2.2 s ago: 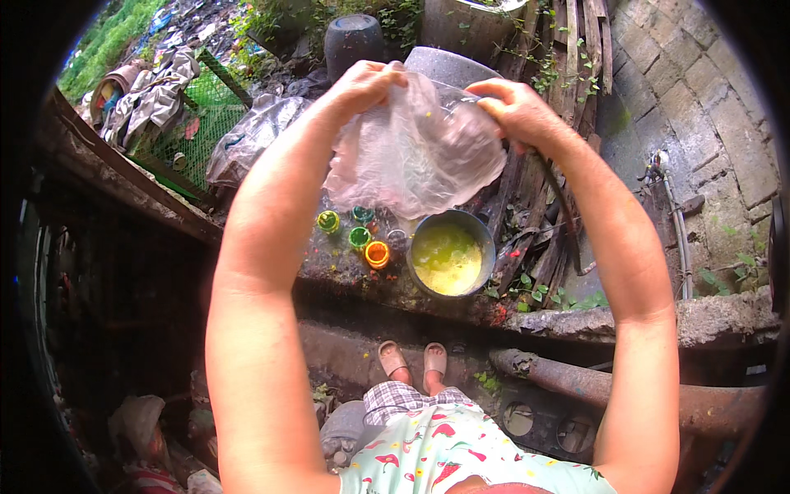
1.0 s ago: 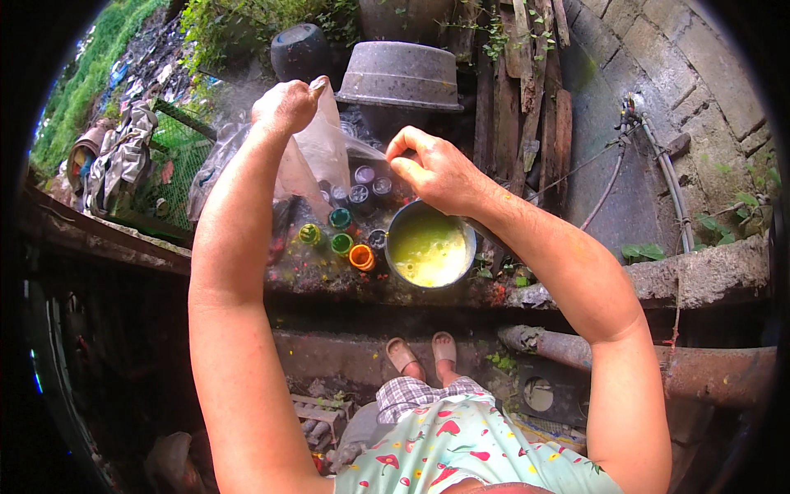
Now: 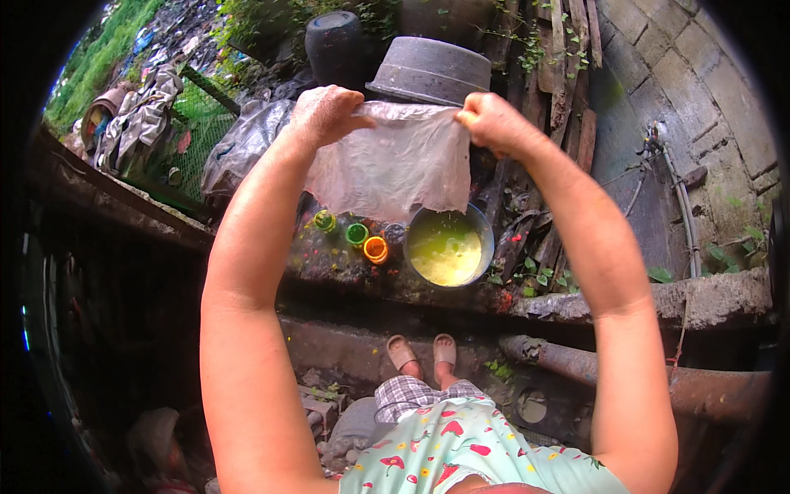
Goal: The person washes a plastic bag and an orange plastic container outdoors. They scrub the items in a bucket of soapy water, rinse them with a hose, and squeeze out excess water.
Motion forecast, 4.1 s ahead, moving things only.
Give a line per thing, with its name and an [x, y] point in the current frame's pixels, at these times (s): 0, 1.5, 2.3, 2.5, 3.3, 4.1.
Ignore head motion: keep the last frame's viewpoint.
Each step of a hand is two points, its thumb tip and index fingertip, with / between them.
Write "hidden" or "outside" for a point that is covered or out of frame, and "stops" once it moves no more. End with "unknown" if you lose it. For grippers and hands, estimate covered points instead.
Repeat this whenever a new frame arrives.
translucent plastic bag: [393, 158] [304, 173] [176, 299] [170, 365] outside outside
dark paint-stained water hose: [633, 200] [615, 214] [484, 225] [525, 269] [533, 257] [592, 227]
left hand: [370, 115]/[348, 111] [246, 133]/[257, 107] [111, 325]/[113, 310] [113, 405]/[112, 391] unknown
right hand: [454, 116]/[466, 126] [465, 160]/[463, 142] [491, 222]/[468, 207] [479, 206]/[466, 206] [465, 203]/[458, 202] [462, 228]/[464, 228]

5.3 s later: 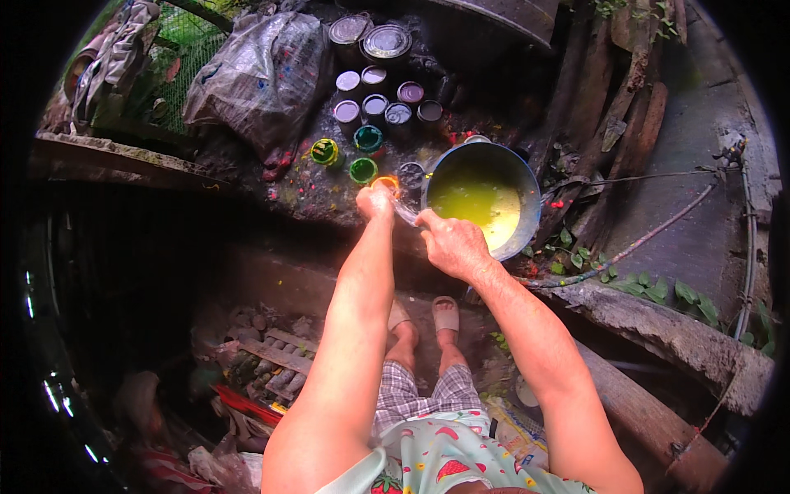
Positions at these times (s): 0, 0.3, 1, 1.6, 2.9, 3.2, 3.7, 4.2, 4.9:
dark paint-stained water hose: [617, 259] [602, 261] [580, 262] [584, 256] [586, 260] [584, 260] stops
left hand: [378, 184]/[382, 189] [379, 200]/[373, 198] [376, 207]/[372, 198] [376, 202]/[371, 191] [377, 206]/[371, 199] [374, 205]/[367, 197] [382, 207]/[372, 206] stops
right hand: [427, 236]/[424, 222] [425, 239]/[425, 228] [428, 251]/[429, 245] [429, 255]/[430, 249] [434, 259]/[436, 254] [431, 262]/[434, 257] [429, 266]/[432, 261] [430, 261]/[432, 257] [429, 255]/[432, 252]

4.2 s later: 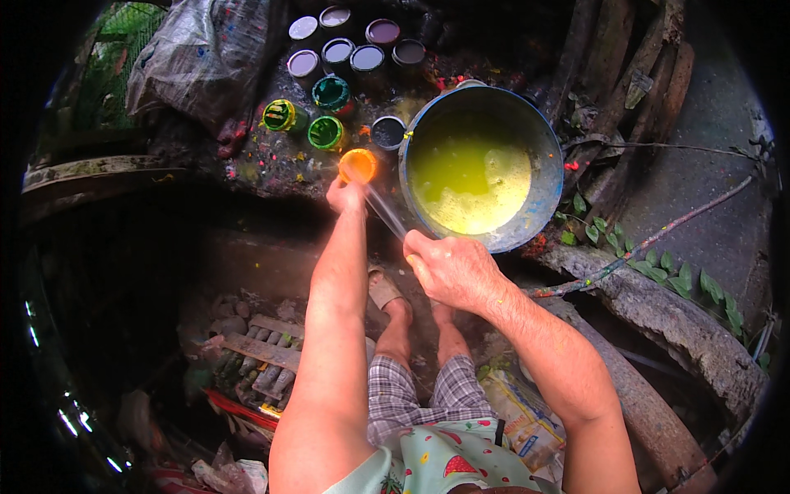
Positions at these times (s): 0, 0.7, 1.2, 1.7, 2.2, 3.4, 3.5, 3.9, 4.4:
orange plastic container: [358, 167] [358, 167] [360, 167] [364, 168] [354, 164] [358, 167] [360, 166] [369, 164] [327, 102]
dark paint-stained water hose: [626, 258] [622, 258] [622, 260] [624, 263] [622, 264] [621, 259] [622, 258] [635, 261] [667, 262]
left hand: [357, 174]/[351, 174] [351, 178]/[344, 172] [358, 179]/[352, 165] [377, 181]/[368, 180] [372, 177]/[366, 172] [367, 187]/[363, 183] [367, 183]/[365, 179] [351, 138]/[352, 141] [305, 70]/[325, 67]
right hand: [416, 260]/[419, 252] [414, 251]/[418, 244] [416, 256]/[421, 248] [418, 254]/[421, 246] [417, 253]/[418, 240] [415, 252]/[416, 239] [417, 249]/[419, 236] [433, 239]/[434, 225] [467, 234]/[466, 210]

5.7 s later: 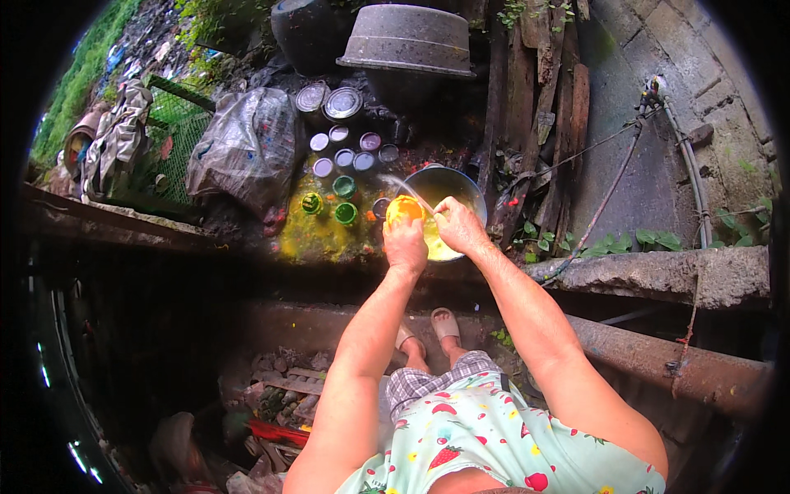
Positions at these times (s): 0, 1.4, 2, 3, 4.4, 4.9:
orange plastic container: [405, 214] [410, 232] [408, 234] [403, 239] [416, 228] [429, 237]
dark paint-stained water hose: [601, 212] [585, 231] [581, 217] [578, 217] [592, 222] [585, 222]
left hand: [417, 231]/[418, 224] [419, 241]/[415, 238] [411, 234]/[407, 233] [397, 239]/[397, 236] [419, 254]/[414, 248] [432, 220]/[421, 218]
right hand: [436, 218]/[439, 213] [423, 222]/[425, 219] [414, 211]/[419, 211] [407, 219]/[409, 214] [437, 252]/[442, 254] [435, 255]/[450, 225]

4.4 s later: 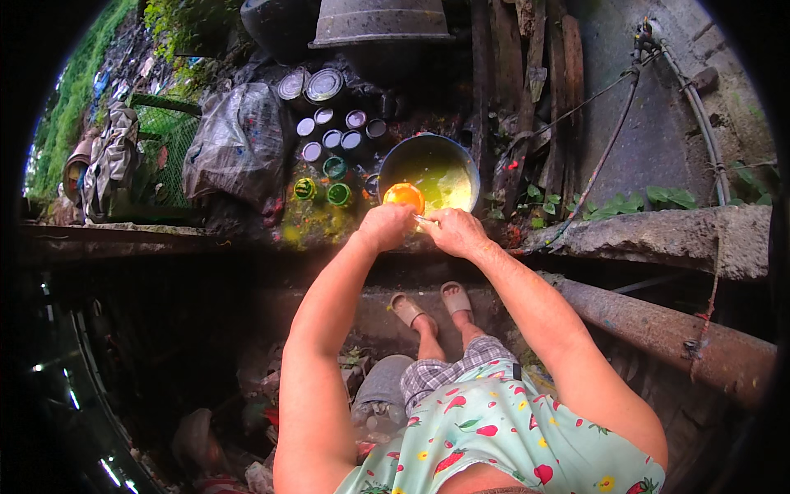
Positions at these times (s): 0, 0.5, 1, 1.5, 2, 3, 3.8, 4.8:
orange plastic container: [402, 201] [414, 210] [408, 173] [377, 179] [372, 171] [377, 165] [378, 169] [380, 162]
dark paint-stained water hose: [592, 179] [586, 180] [587, 161] [551, 145] [570, 151] [572, 154] [578, 158] [582, 152]
left hand: [408, 228]/[403, 222] [415, 191]/[404, 191] [416, 170]/[413, 161] [386, 192]/[362, 166] [383, 184]/[354, 151] [377, 187]/[360, 150] [374, 183]/[369, 152] [389, 178]/[365, 145]
right hand: [423, 225]/[430, 226] [424, 228]/[439, 195] [409, 198]/[428, 183] [409, 193]/[404, 179] [418, 189]/[417, 184] [417, 196]/[419, 195] stops

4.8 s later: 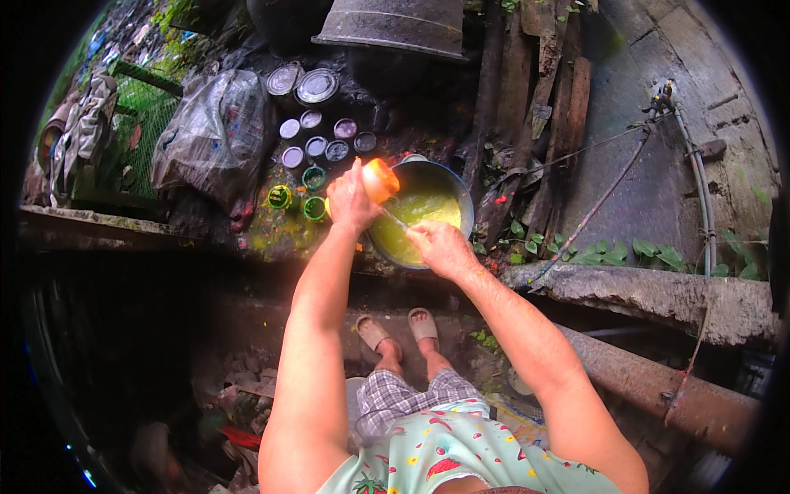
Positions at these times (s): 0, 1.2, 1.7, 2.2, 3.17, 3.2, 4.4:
orange plastic container: [373, 184] [353, 184] [363, 179] [372, 171] [367, 148] [368, 148] [381, 163]
dark paint-stained water hose: [595, 212] [584, 204] [576, 200] [573, 197] [571, 187] stops
left hand: [380, 203]/[359, 163] [362, 203]/[376, 163] [371, 190]/[387, 157] [386, 187]/[404, 160] [388, 150]/[350, 137] [388, 150]/[350, 139] [384, 153]/[362, 157]
right hand: [411, 233]/[413, 233] [442, 197]/[445, 211] [424, 188]/[428, 200] [404, 198]/[406, 192] [414, 187]/[414, 198] [414, 187]/[415, 200] [434, 179]/[432, 203]

